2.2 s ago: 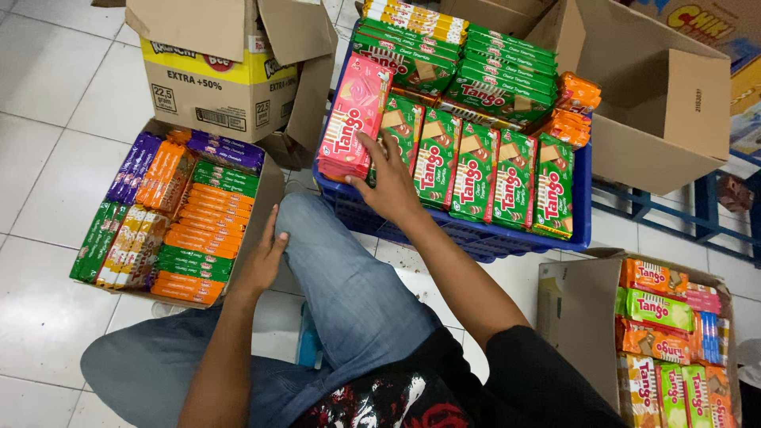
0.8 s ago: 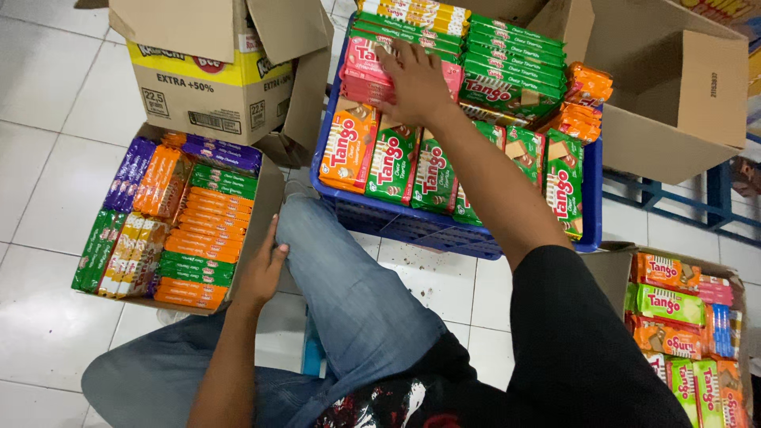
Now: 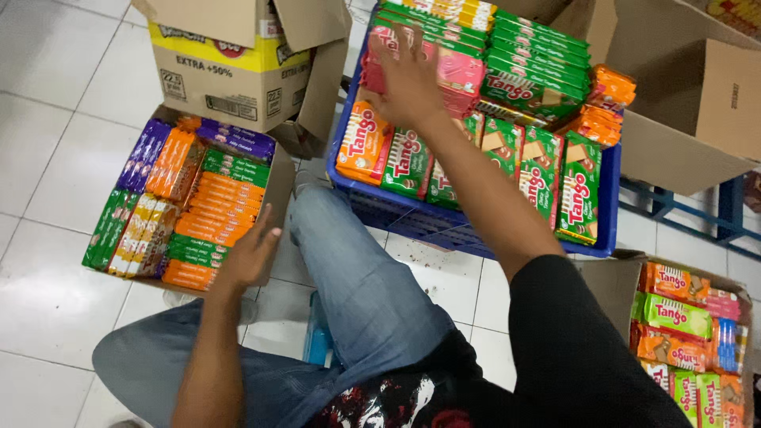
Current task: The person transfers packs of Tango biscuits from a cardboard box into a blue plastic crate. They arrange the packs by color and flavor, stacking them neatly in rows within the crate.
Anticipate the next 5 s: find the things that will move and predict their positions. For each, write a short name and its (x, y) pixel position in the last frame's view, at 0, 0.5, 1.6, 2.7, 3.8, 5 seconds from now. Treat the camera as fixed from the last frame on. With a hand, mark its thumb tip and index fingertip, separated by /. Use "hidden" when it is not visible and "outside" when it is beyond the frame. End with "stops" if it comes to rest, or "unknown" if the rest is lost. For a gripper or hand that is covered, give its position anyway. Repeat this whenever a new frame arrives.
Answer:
stack of purple Tango packs: (237, 139) (237, 139) (219, 138) (358, 146) (416, 95) (414, 99)
left hand: (278, 236)/(270, 212) (140, 240)/(135, 222) (164, 205)/(162, 183) (332, 190)/(351, 116) (402, 127)/(375, 62) (384, 146)/(338, 75)
right hand: (363, 97)/(374, 41) (173, 211)/(167, 192) (228, 162)/(216, 132) (384, 156)/(376, 100) (447, 144)/(465, 109) (444, 156)/(465, 112)

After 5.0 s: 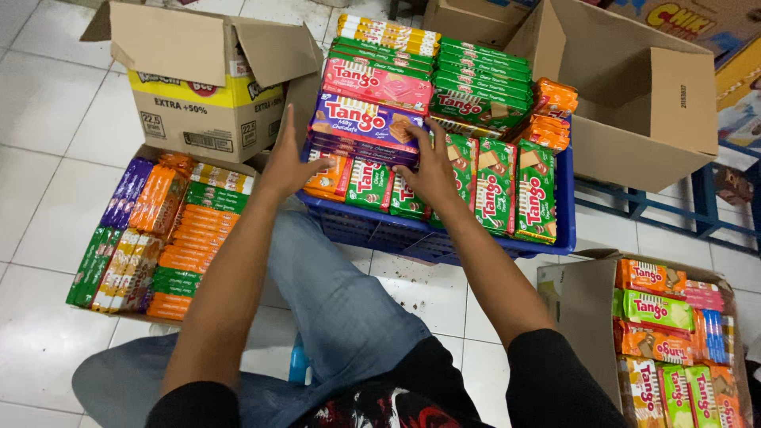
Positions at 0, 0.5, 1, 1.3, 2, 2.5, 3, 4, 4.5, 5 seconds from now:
stack of yellow-and-white Tango packs: (127, 271) (127, 271) (127, 271) (127, 271) (135, 266) (146, 266) (130, 243) (374, 178) (369, 172) (365, 168)
left hand: (336, 170)/(289, 111) (262, 294)/(257, 273) (251, 296)/(242, 288) (234, 277)/(229, 274) (145, 287)/(119, 264) (140, 278)/(116, 261) (130, 264)/(96, 247) (362, 215)/(319, 140) (351, 205)/(315, 154) (339, 197)/(310, 145)
right hand: (396, 176)/(409, 135) (270, 272)/(256, 248) (241, 251)/(249, 239) (236, 242)/(244, 234) (244, 238)/(253, 233) (238, 239)/(248, 235) (237, 248)/(239, 233) (395, 175)/(418, 168) (404, 191)/(439, 163) (390, 206)/(428, 161)

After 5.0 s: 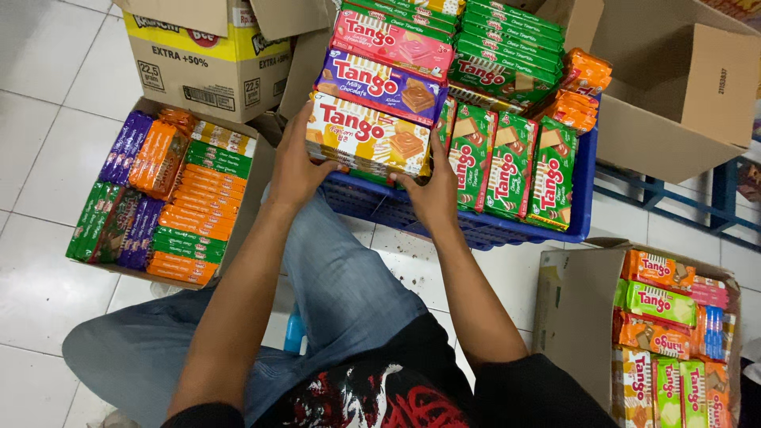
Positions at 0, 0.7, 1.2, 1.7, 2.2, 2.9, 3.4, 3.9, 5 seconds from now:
stack of orange Tango packs: (157, 158) (157, 158) (157, 158) (157, 158) (157, 158) (157, 158) (148, 149) (160, 145) (105, 213)
left hand: (338, 167)/(309, 107) (332, 172)/(312, 109) (328, 175)/(311, 111) (327, 178)/(311, 113) (240, 186)/(194, 138) (178, 269)/(163, 254) (157, 188)/(139, 167) (163, 182)/(153, 166) (75, 243)/(46, 237)
right hand: (391, 180)/(436, 134) (395, 185)/(428, 135) (391, 186)/(426, 138) (399, 186)/(427, 143) (388, 183)/(411, 148) (200, 215)/(190, 203) (174, 221)/(168, 211) (163, 215)/(157, 202) (157, 204)/(169, 181)

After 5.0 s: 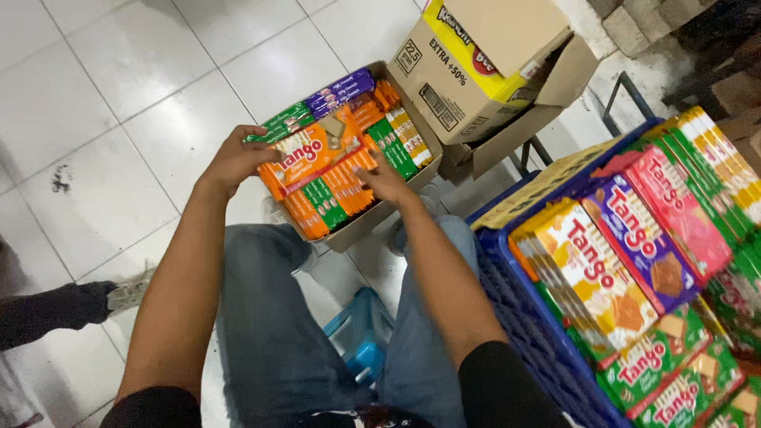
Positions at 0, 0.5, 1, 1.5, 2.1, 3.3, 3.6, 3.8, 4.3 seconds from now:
stack of orange Tango packs: (312, 151) (425, 251) (720, 351) (726, 324) (733, 325) stops
left hand: (283, 165)/(265, 141) (396, 235)/(397, 181) (607, 376)/(640, 326) (575, 354)/(617, 329) (567, 349)/(617, 324) (518, 297)/(520, 243) (447, 267)/(446, 243) (359, 254)/(354, 225) (354, 240)/(353, 237)
right hand: (354, 175)/(369, 157) (481, 304)/(494, 265) outside outside (681, 330)/(735, 313) (687, 335)/(760, 312) (416, 290)/(416, 255) (390, 260)/(401, 239) (315, 206)/(317, 197)

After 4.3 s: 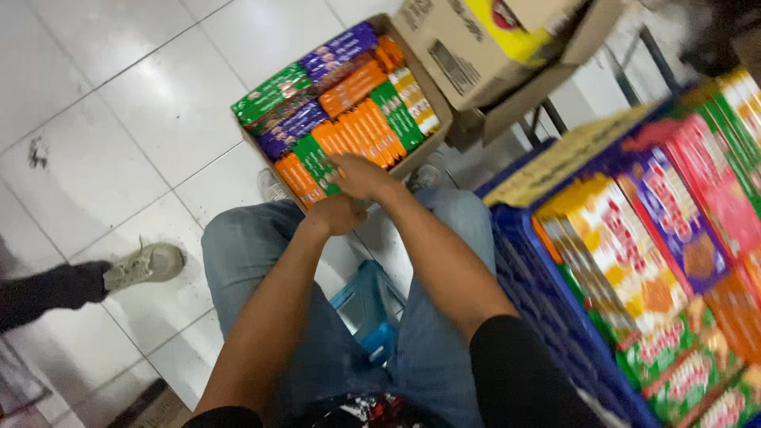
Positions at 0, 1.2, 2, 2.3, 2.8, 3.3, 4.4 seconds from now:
stack of green Tango packs: (272, 94) (274, 89) (273, 86) (291, 118) (444, 202) (656, 378) (750, 359)
left hand: (368, 218)/(365, 214) (292, 127)/(271, 85) (277, 108)/(253, 94) (308, 144)/(286, 132) (449, 280)/(405, 200) (401, 247)/(402, 232) (397, 275)/(392, 245)
right hand: (327, 183)/(327, 172) (310, 165)/(301, 127) (316, 173)/(308, 145) (317, 139)/(331, 108) (407, 245)/(486, 188) outside/(735, 367) (709, 380)/(759, 347)

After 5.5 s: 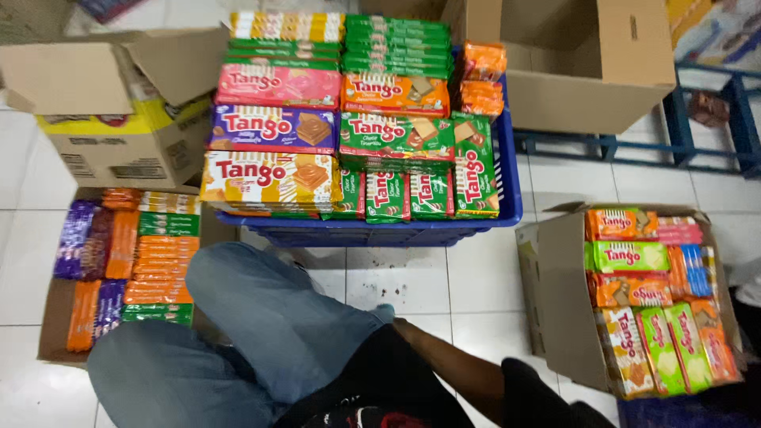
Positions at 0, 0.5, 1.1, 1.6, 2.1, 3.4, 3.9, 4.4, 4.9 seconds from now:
stack of purple Tango packs: (82, 239) (82, 239) (82, 239) (82, 239) (82, 239) (87, 240) (77, 288) (262, 238) (405, 194)
light blue plastic stool: hidden (368, 343) (302, 350) stops
right hand: (380, 326)/(381, 324) (365, 345)/(384, 330) (390, 276)/(389, 265) (414, 181)/(413, 151) (266, 284)/(258, 263) (160, 278)/(159, 270) (161, 295)/(158, 277) (286, 282)/(300, 238) (410, 227)/(412, 229)

